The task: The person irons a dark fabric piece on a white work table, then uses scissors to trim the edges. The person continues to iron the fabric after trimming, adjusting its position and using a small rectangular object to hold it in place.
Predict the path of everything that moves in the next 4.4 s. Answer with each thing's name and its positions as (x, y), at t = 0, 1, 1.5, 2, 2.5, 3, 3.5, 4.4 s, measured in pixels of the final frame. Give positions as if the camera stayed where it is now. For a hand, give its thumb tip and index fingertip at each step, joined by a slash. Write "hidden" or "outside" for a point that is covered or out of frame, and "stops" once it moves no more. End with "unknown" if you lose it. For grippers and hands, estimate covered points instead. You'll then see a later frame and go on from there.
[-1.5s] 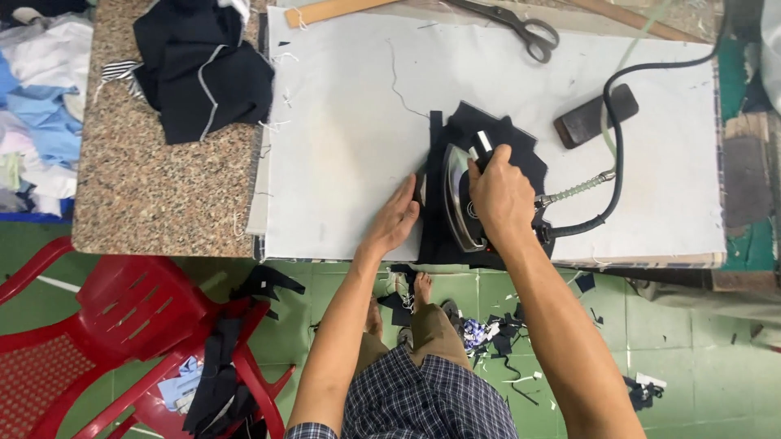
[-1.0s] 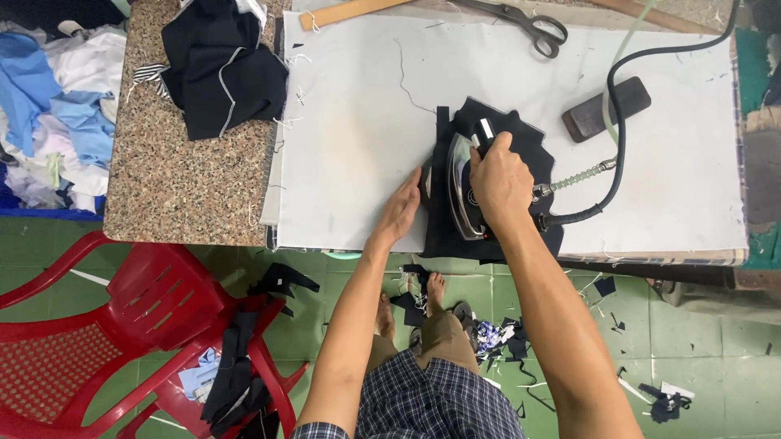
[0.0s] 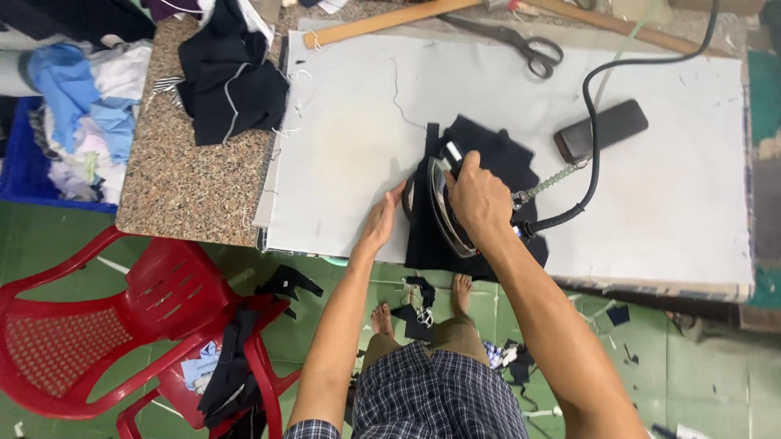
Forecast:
steam iron with black handle: (459, 205) (655, 242) (674, 210) (653, 193) (611, 217) (627, 189) (632, 193) (632, 193)
dark navy fabric piece: (494, 151) (494, 151) (494, 151) (494, 151) (494, 151) (494, 151) (477, 204) (489, 186)
dark rectangular block: (602, 130) (602, 130) (609, 138) (518, 216) (340, 175) (309, 164) stops
left hand: (384, 190)/(405, 182) (527, 134)/(517, 127) (614, 159)/(606, 130) (505, 236)/(525, 209) (350, 193)/(336, 168) (372, 177)/(365, 166) (424, 173)/(417, 169) (416, 189)/(397, 175)
right hand: (447, 178)/(468, 177) (666, 209)/(685, 209) (690, 176)/(714, 180) (673, 147)/(698, 159) (623, 172)/(647, 189) (630, 150)/(640, 143) (524, 175)/(529, 182) (544, 203)/(555, 198)

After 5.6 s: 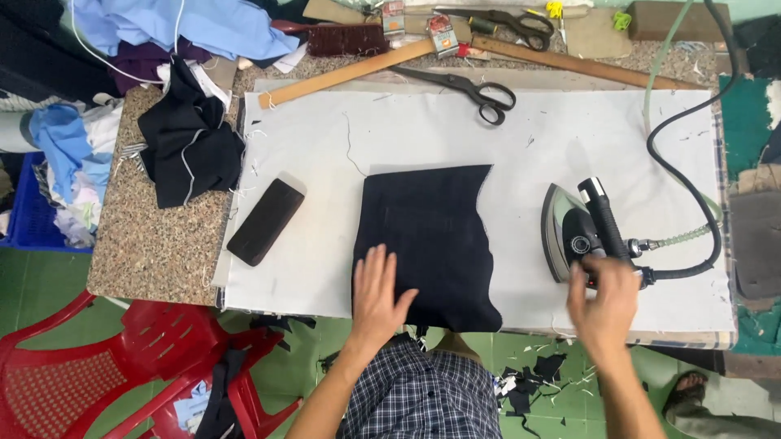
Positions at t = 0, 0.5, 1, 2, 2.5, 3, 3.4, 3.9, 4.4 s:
steam iron with black handle: (586, 239) (584, 239) (567, 255) (377, 237) (381, 265) stops
dark rectangular block: (265, 222) (265, 222) (265, 222) (265, 222) (265, 222) (273, 237) (266, 246) stops
left hand: (416, 288)/(392, 253) (482, 299)/(454, 262) (388, 282)/(368, 248) (358, 292)/(351, 243) (300, 239)/(285, 204) (290, 265)/(277, 229) stops
right hand: (575, 268)/(586, 260) (585, 206)/(588, 214) (563, 232)/(568, 229) (368, 202)/(398, 212) (375, 231)/(402, 238) (374, 233)/(405, 240) (376, 234)/(407, 240) (371, 234)/(406, 237) (367, 228)/(403, 227)

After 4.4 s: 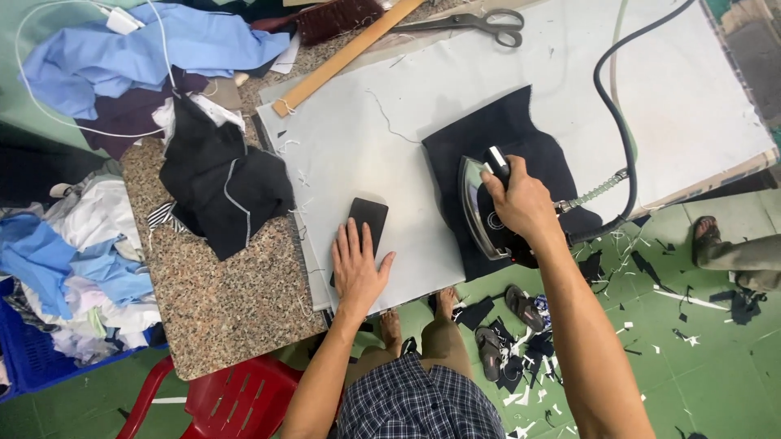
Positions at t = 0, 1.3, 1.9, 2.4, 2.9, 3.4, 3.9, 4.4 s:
steam iron with black handle: (494, 210) (568, 200) (585, 196) (546, 212) (557, 207) (599, 190) (583, 178) (548, 156)
left hand: (394, 253)/(365, 225) (407, 260)/(372, 275) (393, 256)/(367, 267) (392, 257)/(367, 267) (392, 260)/(367, 265) (393, 260)/(367, 266) (396, 260)/(368, 265) (484, 209)/(455, 178)
right hand: (482, 175)/(505, 164) (558, 207)/(546, 186) (584, 200)/(572, 178) (538, 224)/(525, 200) (545, 223)/(533, 201) (598, 200)/(584, 178) (574, 182)/(576, 161) (540, 113)/(556, 114)

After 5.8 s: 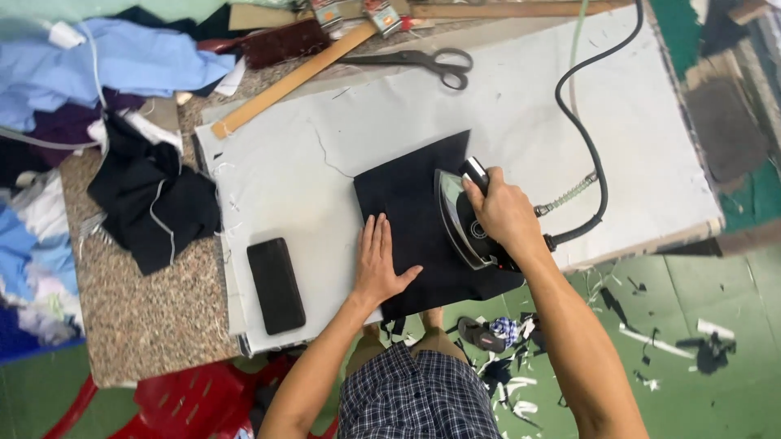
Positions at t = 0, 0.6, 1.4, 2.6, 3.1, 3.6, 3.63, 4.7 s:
steam iron with black handle: (473, 222) (472, 233) (377, 234) (403, 302) (394, 266) (391, 246) stops
left hand: (423, 268)/(387, 219) (412, 273)/(384, 231) (297, 285)/(263, 265) stops
right hand: (465, 184)/(486, 185) (461, 196)/(480, 192) (357, 198)/(383, 193) (392, 280)/(416, 274) (384, 241)/(409, 236) (381, 217)/(404, 211) stops

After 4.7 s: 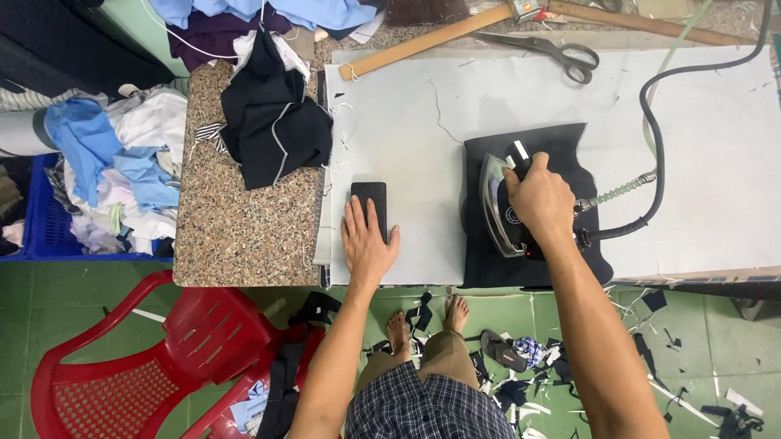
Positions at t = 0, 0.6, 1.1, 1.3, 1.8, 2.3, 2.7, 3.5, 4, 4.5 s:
steam iron with black handle: (512, 207) (527, 208) (576, 218) (596, 221) (597, 229) (574, 227) (653, 221) outside outside (726, 107)
dark navy fabric piece: (547, 161) (547, 161) (547, 161) (547, 161) (547, 161) (547, 161) (547, 161) (547, 161) (547, 161) (521, 213)
dark rectangular block: (369, 217) (370, 215) (378, 232) (376, 232) (376, 230) (376, 228) (389, 231) (664, 133) (713, 67) (713, 67)
left hand: (396, 230)/(370, 201) (396, 227)/(373, 202) (397, 241)/(378, 222) (397, 236)/(376, 221) (400, 234)/(376, 221) (400, 234)/(376, 219) (411, 238)/(391, 219) (686, 145)/(701, 130) (569, 171)/(570, 146) (488, 251)/(452, 244)
right hand: (510, 174)/(536, 172) (505, 181)/(529, 171) (535, 228)/(534, 207) (565, 229)/(559, 207) (576, 241)/(575, 219) (530, 255)/(523, 231) (608, 242)/(604, 222) (761, 232)/(769, 223) (735, 152)/(744, 145) (716, 84)/(731, 70)

